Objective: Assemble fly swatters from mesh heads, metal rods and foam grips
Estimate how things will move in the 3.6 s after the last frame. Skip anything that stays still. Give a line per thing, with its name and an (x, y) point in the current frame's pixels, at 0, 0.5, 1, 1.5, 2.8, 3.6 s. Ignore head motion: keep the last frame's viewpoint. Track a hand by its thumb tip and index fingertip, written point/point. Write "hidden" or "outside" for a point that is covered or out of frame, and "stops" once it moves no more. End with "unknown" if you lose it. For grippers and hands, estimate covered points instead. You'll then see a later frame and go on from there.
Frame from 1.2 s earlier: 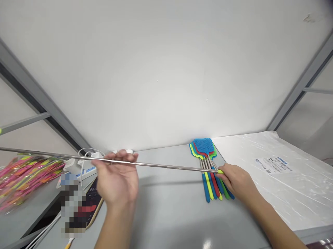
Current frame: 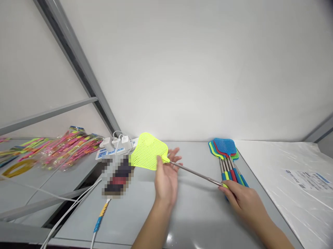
neon yellow telescopic fly swatter: (180, 167) (181, 162) (197, 170) (203, 157) (222, 158) (164, 152)
bunch of multicolored fly swatters: (227, 163) (227, 163) (227, 163) (227, 163) (223, 163) (170, 157)
left hand: (159, 156)/(171, 152) (155, 147)/(159, 142) (184, 154)/(193, 155) (193, 140)/(202, 144) (213, 164)/(217, 163) (172, 158)/(169, 150)
right hand: (222, 188)/(223, 190) (220, 189)/(231, 198) (210, 179)/(219, 200) (213, 167)/(210, 178) (216, 163)/(228, 162) (174, 161)/(172, 156)

